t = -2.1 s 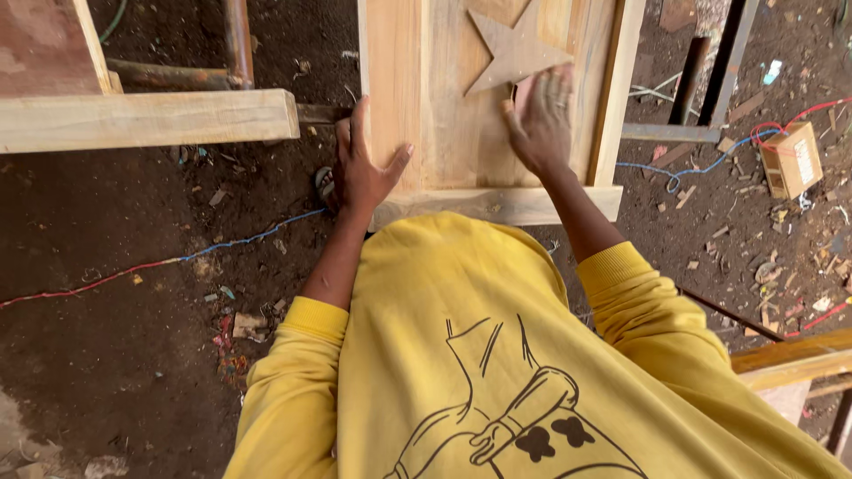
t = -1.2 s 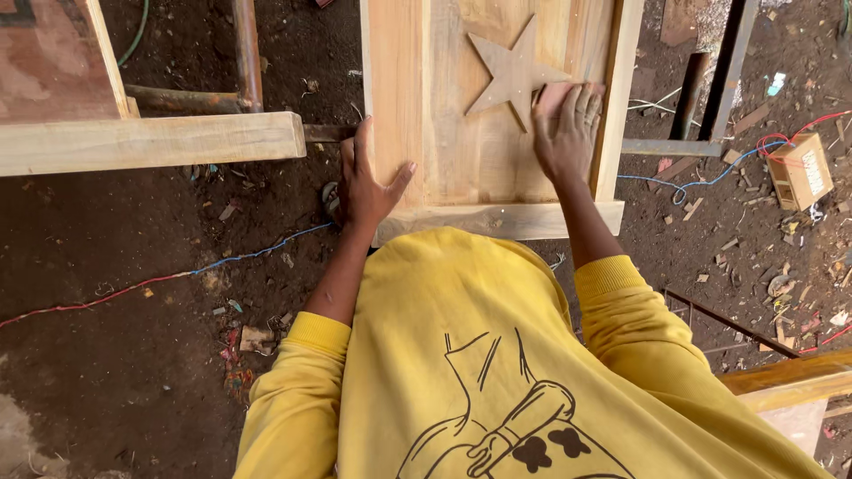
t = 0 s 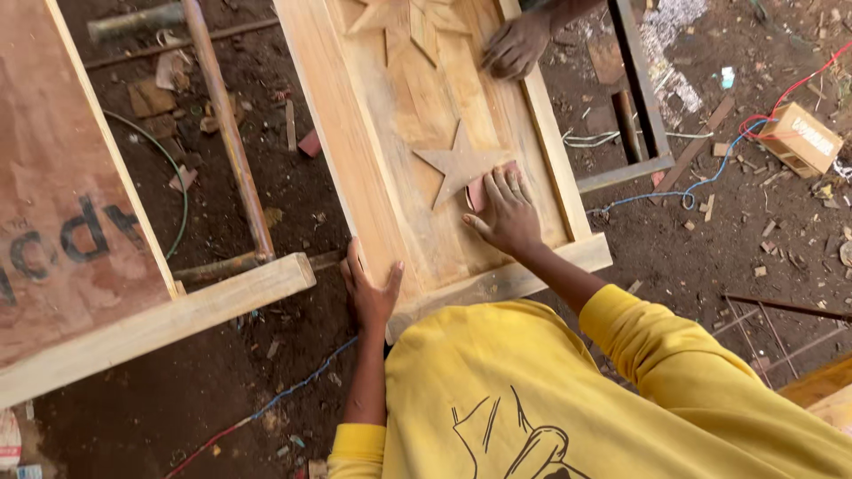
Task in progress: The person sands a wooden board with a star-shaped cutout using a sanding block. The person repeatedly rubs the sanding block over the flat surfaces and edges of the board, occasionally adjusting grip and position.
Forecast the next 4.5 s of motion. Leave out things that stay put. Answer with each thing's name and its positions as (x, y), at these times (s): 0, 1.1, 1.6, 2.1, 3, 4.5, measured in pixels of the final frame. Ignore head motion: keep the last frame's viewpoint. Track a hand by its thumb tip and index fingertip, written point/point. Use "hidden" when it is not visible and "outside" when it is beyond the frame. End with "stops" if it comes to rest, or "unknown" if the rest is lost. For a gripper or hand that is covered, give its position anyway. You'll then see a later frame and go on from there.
pink folded sandpaper piece: (489, 186) (455, 250) (439, 245) (445, 246) (444, 249) (474, 215)
left hand: (403, 260)/(353, 235) (423, 264)/(426, 263) (406, 262)/(406, 264) (413, 264)/(411, 269) (412, 259)/(411, 259) (424, 241)/(385, 206)
right hand: (467, 213)/(493, 166) (452, 241)/(444, 235) (432, 249)/(424, 247) (449, 237)/(449, 251) (464, 216)/(437, 233) (479, 243)/(470, 205)

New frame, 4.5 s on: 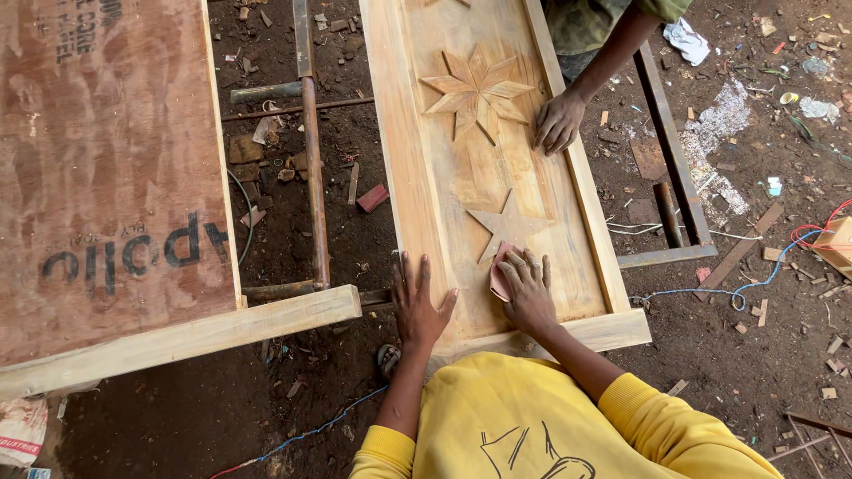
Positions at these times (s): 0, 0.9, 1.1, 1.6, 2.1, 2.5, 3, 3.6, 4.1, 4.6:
pink folded sandpaper piece: (503, 271) (500, 247) (496, 243) (488, 259) (488, 263) (487, 251) (565, 223) (553, 203) (504, 230) (500, 234)
left hand: (454, 291)/(422, 254) (455, 299)/(424, 262) (456, 302)/(424, 265) (456, 298)/(424, 262) (432, 292)/(392, 273) (443, 288)/(395, 263) (453, 274)/(430, 255) (497, 292)/(490, 266) (473, 307)/(470, 287) (453, 299)/(453, 287)
right hand: (506, 298)/(500, 261) (514, 243)/(503, 233) (509, 237)/(501, 225) (506, 255)/(498, 245) (506, 252)/(504, 227) (504, 255)/(502, 232) (598, 235)/(561, 216) (592, 236)/(537, 198) (566, 233)/(507, 222) (553, 240)/(502, 229)

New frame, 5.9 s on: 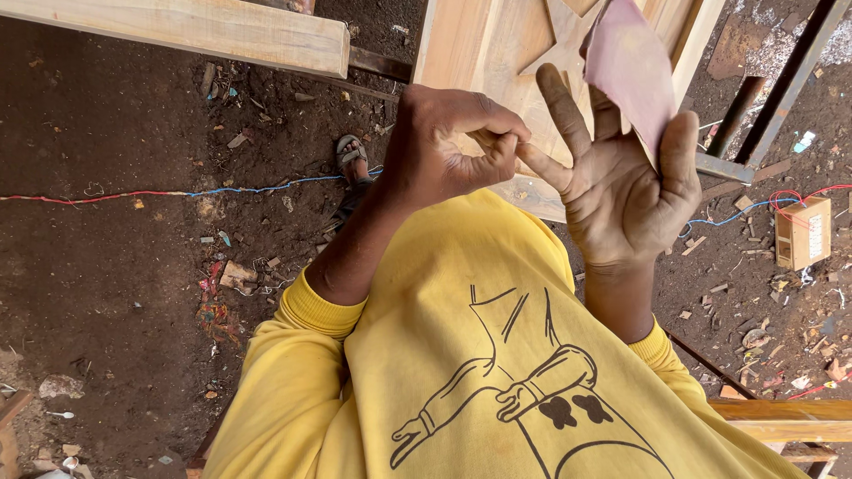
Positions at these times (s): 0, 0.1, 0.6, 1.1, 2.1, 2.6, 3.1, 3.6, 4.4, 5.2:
pink folded sandpaper piece: (631, 73) (619, 64) (527, 75) (547, 77) (552, 78) (569, 95) (550, 104) (550, 123) (539, 128) (622, 104)
left hand: (514, 145)/(523, 137) (527, 163)/(540, 149) (568, 205)/(589, 175) (548, 203)/(555, 186) (527, 189)/(544, 172) (495, 180)/(509, 169) (481, 179)/(496, 180) (480, 198)/(490, 190) (469, 211)/(478, 204) (503, 169)/(502, 160)
right hand: (696, 111)/(629, 48) (668, 106)/(611, 43) (574, 123)/(532, 107) (603, 108)/(547, 90) (609, 110)/(545, 83) (624, 110)/(563, 95) (608, 111)/(545, 95) (597, 115)/(534, 104) (585, 127)/(519, 119) (647, 121)/(611, 112)

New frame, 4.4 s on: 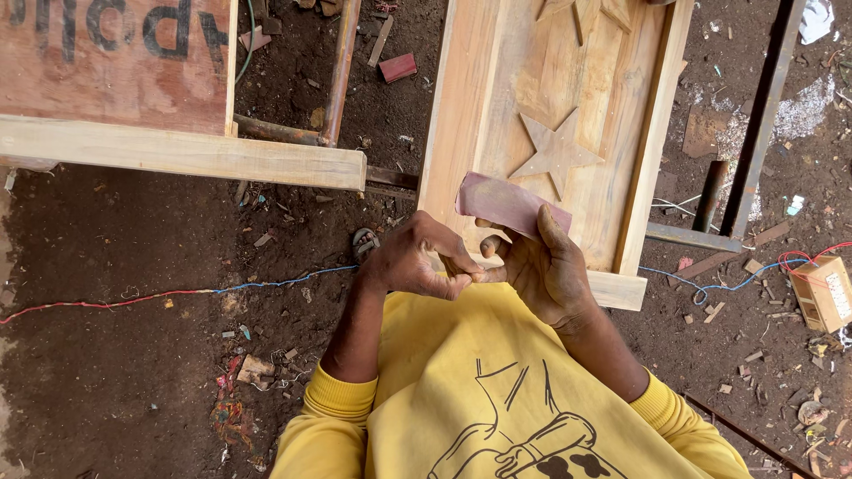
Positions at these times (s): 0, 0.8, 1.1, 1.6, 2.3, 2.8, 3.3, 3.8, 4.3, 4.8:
pink folded sandpaper piece: (513, 208) (583, 179) (589, 169) (621, 112) (499, 95) (495, 93) (513, 90) (487, 85) (505, 94) (507, 108)
left hand: (463, 280)/(471, 273) (492, 240)/(490, 232) (487, 219)/(465, 176) (491, 190)/(474, 141) (487, 177)/(468, 128) (484, 179)/(466, 133) (482, 180)/(462, 133) stops
right hand: (549, 204)/(497, 201) (606, 191)/(576, 185) (597, 176)/(591, 167) (622, 111)/(626, 90) (484, 120)/(492, 90) (488, 129)/(487, 96) (509, 108)/(514, 85) (499, 118)/(488, 95) (533, 103)/(530, 88) (505, 111)/(521, 89)

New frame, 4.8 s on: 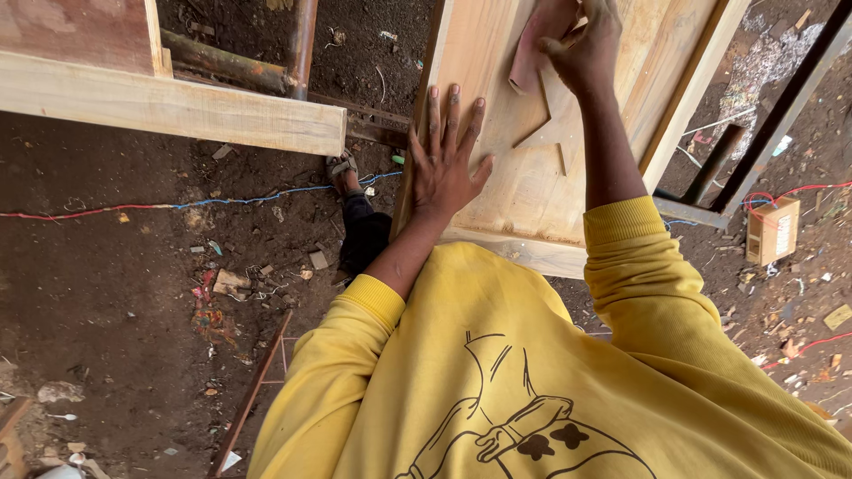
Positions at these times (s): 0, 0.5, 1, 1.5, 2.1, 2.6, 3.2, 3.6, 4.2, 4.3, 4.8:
pink folded sandpaper piece: (542, 37) outside (620, 158) (644, 216) (633, 197) (663, 40) (611, 42) (617, 25) (628, 7) (552, 33) (654, 13)
left hand: (490, 157)/(479, 97) (492, 156)/(479, 95) (533, 131)/(530, 63) (562, 104)/(564, 39) (555, 112)/(568, 39) (512, 98)/(485, 44) (504, 96)/(477, 43) (500, 95)/(472, 41) (505, 100)/(475, 45) stops
right hand: (539, 41)/(567, 12) outside (627, 150)/(631, 138) (652, 208)/(655, 199) (645, 195)/(646, 183) (667, 43)/(672, 24) (600, 47)/(603, 18) (611, 30)/(610, 14) (633, 24)/(627, 6) (606, 30)/(596, 12) (627, 23)/(612, 16)

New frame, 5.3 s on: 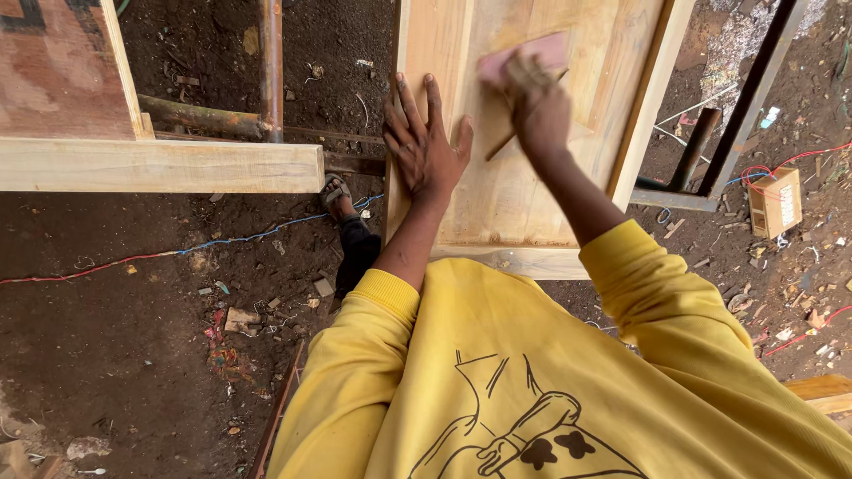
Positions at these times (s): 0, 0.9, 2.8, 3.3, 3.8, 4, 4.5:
pink folded sandpaper piece: (522, 60) (646, 35) hidden hidden hidden outside outside
left hand: (465, 120)/(426, 74) (470, 121)/(431, 75) (550, 84)/(516, 3) (574, 54)/outside (486, 28)/outside outside outside
right hand: (546, 60)/(536, 54) (608, 27)/(597, 23) unknown

